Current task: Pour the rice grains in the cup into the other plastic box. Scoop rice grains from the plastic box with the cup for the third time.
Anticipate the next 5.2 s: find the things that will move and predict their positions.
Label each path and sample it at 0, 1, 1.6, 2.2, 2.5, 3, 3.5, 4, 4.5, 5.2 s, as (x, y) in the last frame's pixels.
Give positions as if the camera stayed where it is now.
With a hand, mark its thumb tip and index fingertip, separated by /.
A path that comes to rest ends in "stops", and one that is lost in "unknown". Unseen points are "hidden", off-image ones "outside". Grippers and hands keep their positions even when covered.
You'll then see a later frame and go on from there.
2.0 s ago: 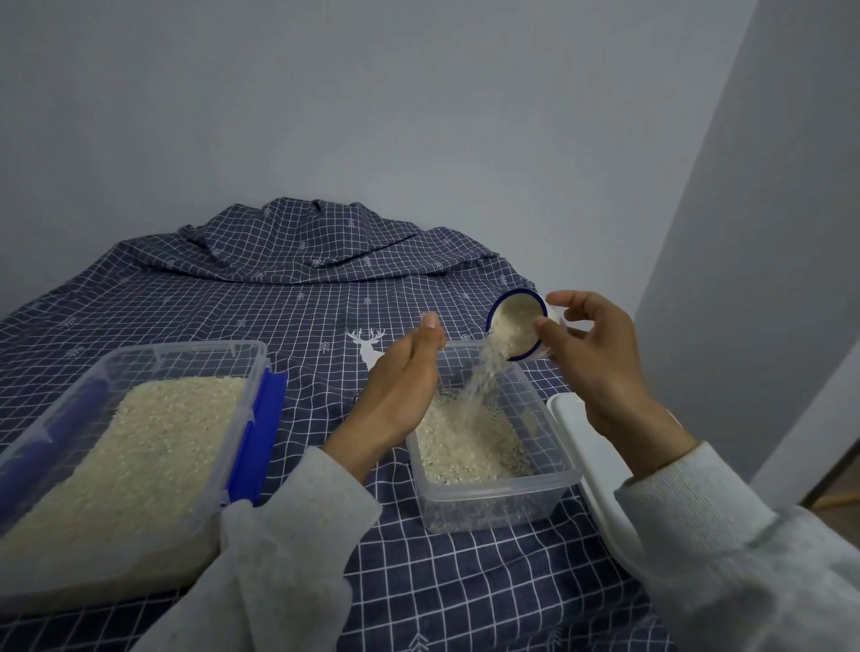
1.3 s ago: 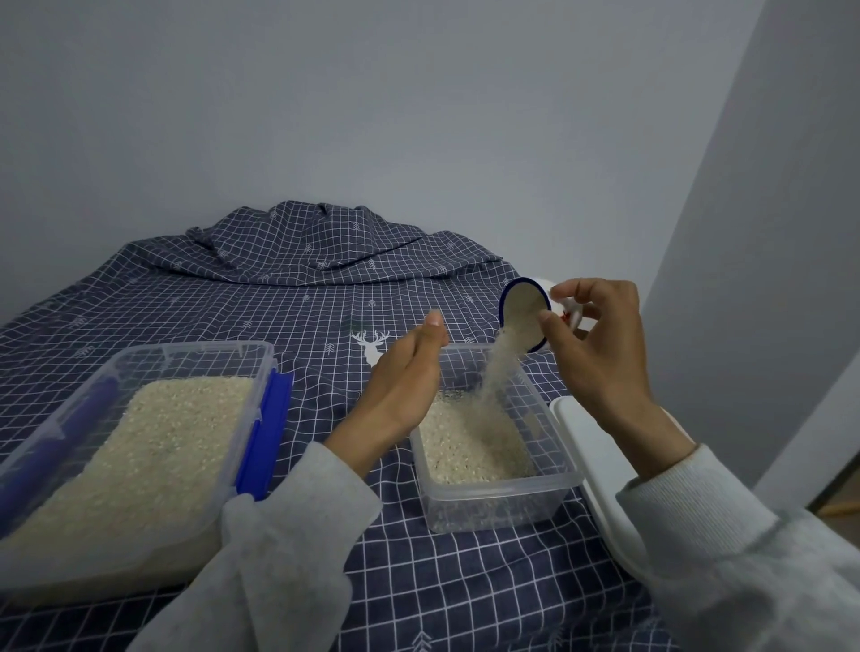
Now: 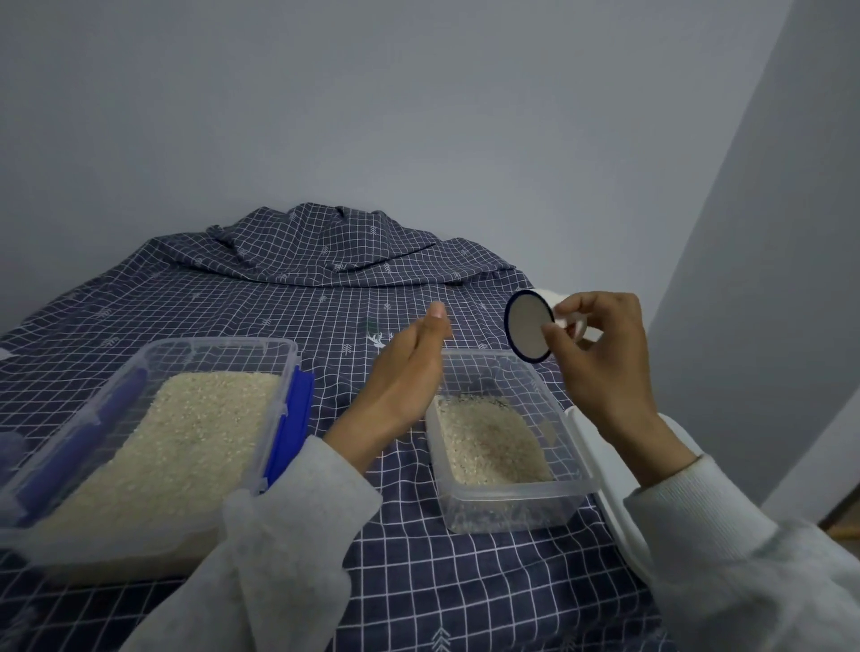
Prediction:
small white cup with blue rim: (537, 324) (315, 320) (213, 364) (215, 403) (201, 416) (127, 464) (111, 475) (131, 467) (156, 406) (242, 341)
left hand: (440, 303)/(459, 316) (127, 281)/(207, 295) (38, 322)/(111, 359) (35, 337)/(109, 368) (15, 338)/(111, 340) (18, 353)/(105, 354) (3, 361)/(111, 360) outside/(98, 358) outside/(101, 338) (102, 283)/(205, 301)
right hand: (545, 320)/(558, 307) (325, 313)/(334, 296) (219, 359)/(201, 343) (206, 401)/(199, 380) (182, 423)/(192, 393) (90, 467)/(126, 428) (73, 483)/(112, 449) (153, 437)/(147, 450) (178, 398)/(168, 401) (262, 332)/(260, 335)

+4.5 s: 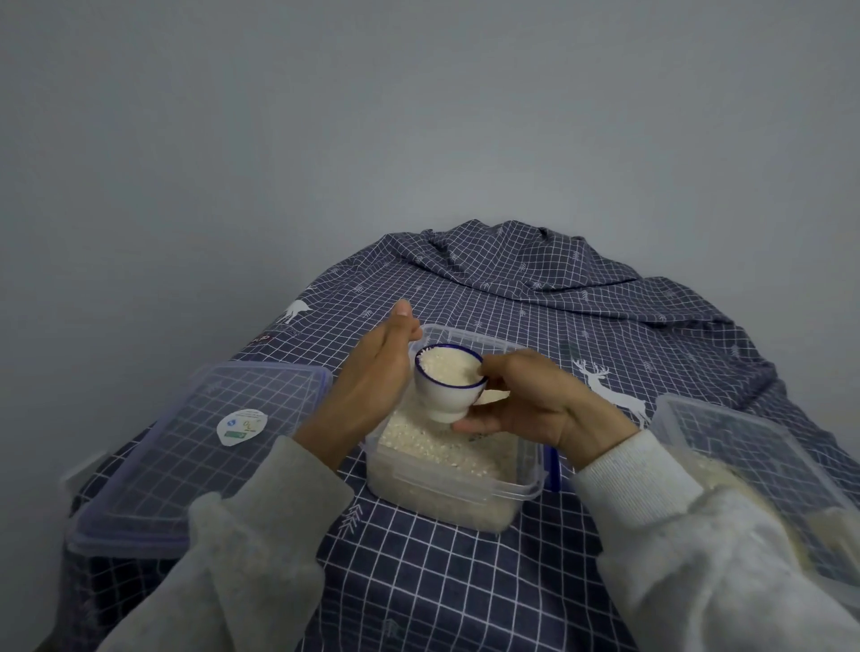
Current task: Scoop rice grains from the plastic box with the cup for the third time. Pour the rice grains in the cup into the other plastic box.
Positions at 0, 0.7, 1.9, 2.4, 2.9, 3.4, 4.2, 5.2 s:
small white cup with blue rim: (449, 380) (537, 346) (837, 433) (858, 439) (856, 431) outside outside outside
left hand: (402, 301)/(429, 318) (502, 284)/(525, 307) (803, 358)/(770, 378) (798, 364)/(773, 388) (793, 364)/(763, 387) (790, 365)/(768, 388) (775, 356)/(752, 377) (763, 351)/(745, 373)
right hand: (469, 379)/(455, 378) (559, 343)/(549, 344) outside/(857, 440) outside outside outside outside outside

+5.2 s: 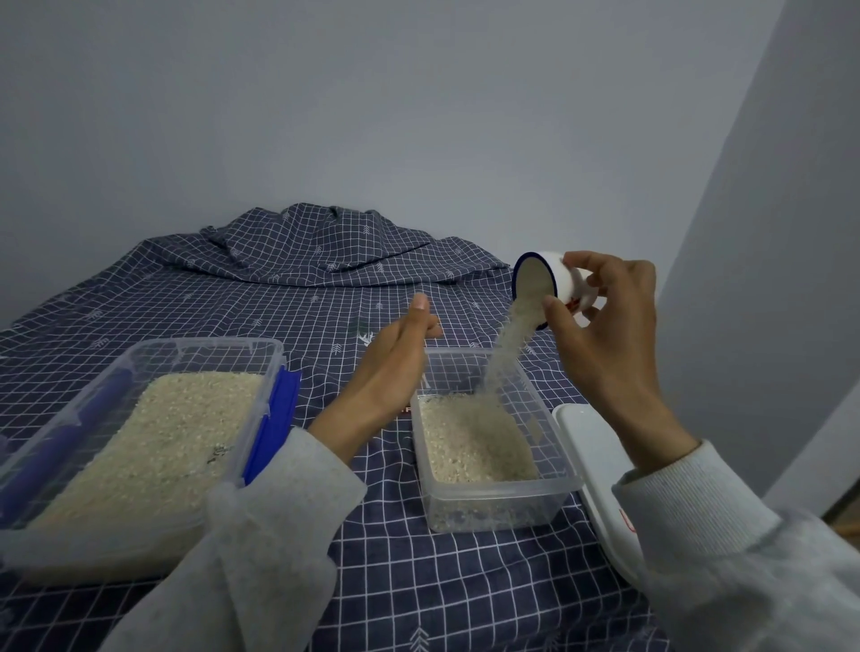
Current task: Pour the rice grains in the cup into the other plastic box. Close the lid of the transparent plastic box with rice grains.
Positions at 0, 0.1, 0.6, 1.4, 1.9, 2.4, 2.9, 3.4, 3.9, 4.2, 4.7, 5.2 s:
small white cup with blue rim: (543, 286) (543, 286) (535, 284) (503, 311) (418, 311) (331, 356) (333, 392) (339, 392) (331, 396) (339, 395) stops
left hand: (419, 295)/(445, 315) (417, 294)/(444, 315) (411, 288)/(440, 311) (361, 280)/(399, 303) (231, 254)/(300, 278) (48, 267)/(170, 289) (6, 291)/(129, 306) outside/(120, 312) (6, 296)/(131, 313) (47, 293)/(161, 310) (107, 288)/(212, 301) outside
right hand: (540, 300)/(568, 255) (539, 300)/(567, 254) (526, 307)/(549, 258) (513, 309)/(534, 283) (439, 310)/(437, 296) (350, 362)/(348, 344) (345, 412)/(350, 379) (354, 406)/(357, 386) (348, 377)/(374, 351) (340, 355)/(363, 325) (343, 348)/(352, 312) (112, 372)/(110, 329)

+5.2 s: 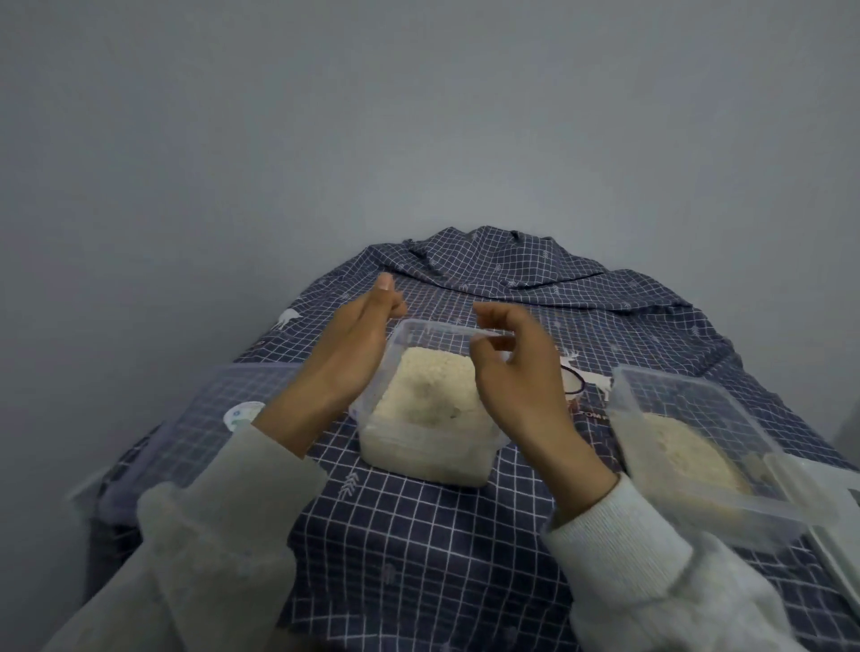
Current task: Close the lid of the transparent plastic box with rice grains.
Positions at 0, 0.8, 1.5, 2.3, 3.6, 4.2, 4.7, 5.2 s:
transparent blue-edged lid with sticker: (208, 437) (208, 437) (236, 440) (220, 411) (425, 332) (443, 364) (440, 372) (439, 376)
left hand: (382, 274)/(415, 295) (177, 338)/(212, 356) (165, 383)/(186, 419) (124, 349)/(176, 382) (359, 265)/(397, 307) (396, 297)/(429, 334) (398, 306)/(425, 343) (390, 343)/(407, 340)
right hand: (476, 330)/(475, 302) (276, 411)/(287, 369) (278, 433)/(289, 406) (266, 403)/(265, 367) (461, 337)/(468, 300) (481, 365)/(489, 336) (479, 375)/(484, 347) (484, 388)/(484, 361)

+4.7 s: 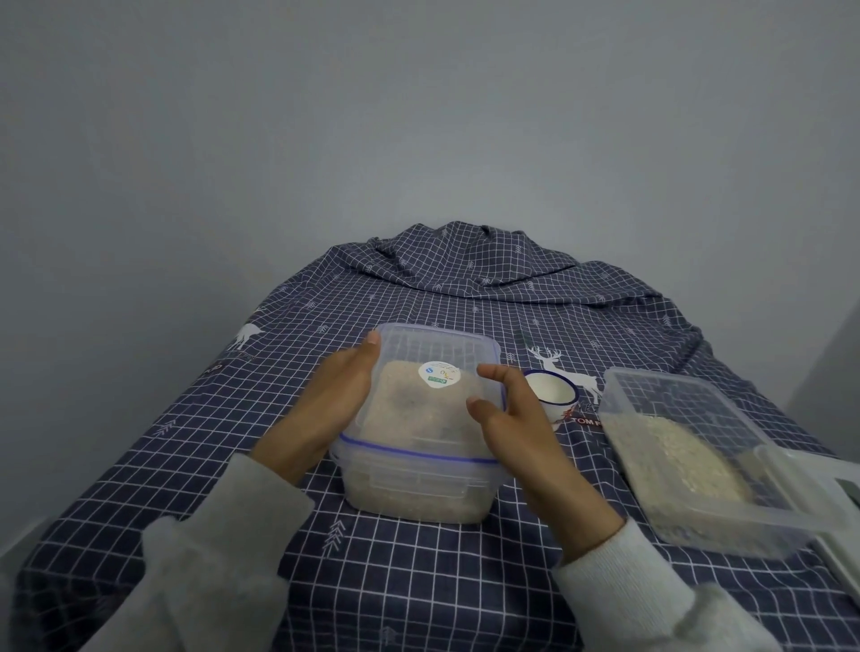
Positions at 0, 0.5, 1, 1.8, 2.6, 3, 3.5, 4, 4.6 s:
left hand: (375, 326)/(410, 368) (369, 368)/(387, 362) (366, 379)/(383, 359) (362, 384)/(377, 360) (362, 384)/(371, 371) (364, 388)/(361, 369) (370, 390)/(355, 370) (365, 391)/(346, 354) (363, 386)/(376, 355)
right hand: (471, 398)/(473, 364) (477, 411)/(474, 379) (475, 411)/(475, 377) (482, 416)/(478, 376) (481, 414)/(479, 376) (490, 418)/(481, 379) (491, 416)/(499, 381) (488, 417)/(514, 368) (490, 414)/(500, 374)

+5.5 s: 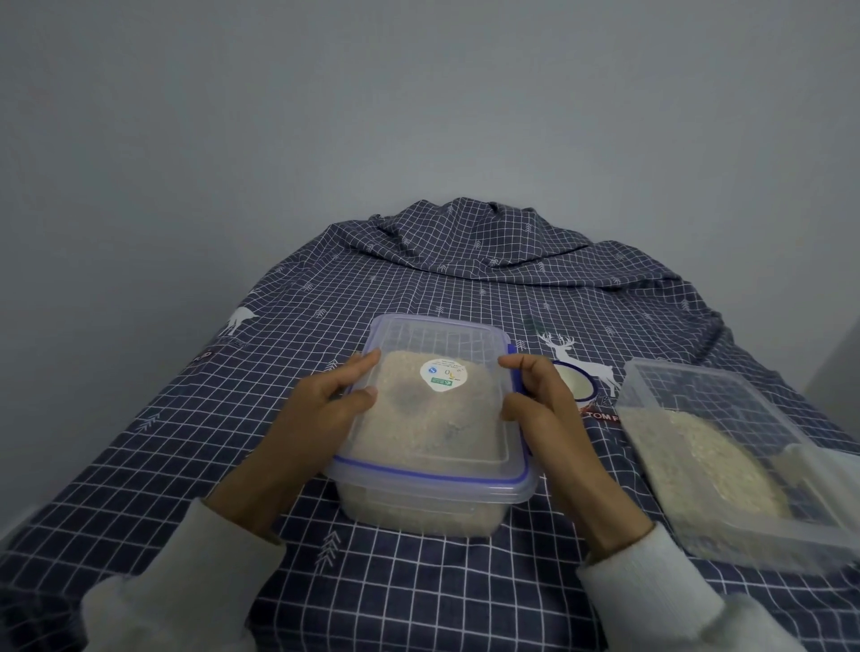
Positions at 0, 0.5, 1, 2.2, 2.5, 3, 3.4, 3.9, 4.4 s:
transparent blue-edged lid with sticker: (434, 399) (434, 400) (431, 398) (429, 399) (429, 401) (427, 399) (423, 396) (394, 384) (394, 384)
left hand: (372, 389)/(381, 347) (373, 388)/(382, 345) (372, 384)/(377, 342) (377, 386)/(361, 339) (374, 386)/(358, 335) (373, 384)/(362, 333) (391, 348)/(372, 292) (644, 359)/(628, 293) outside
right hand: (501, 414)/(491, 363) (496, 403)/(486, 371) (500, 408)/(488, 364) (498, 408)/(486, 364) (498, 406)/(486, 363) (500, 405)/(495, 363) (521, 391)/(521, 348) (705, 380)/(727, 332) outside

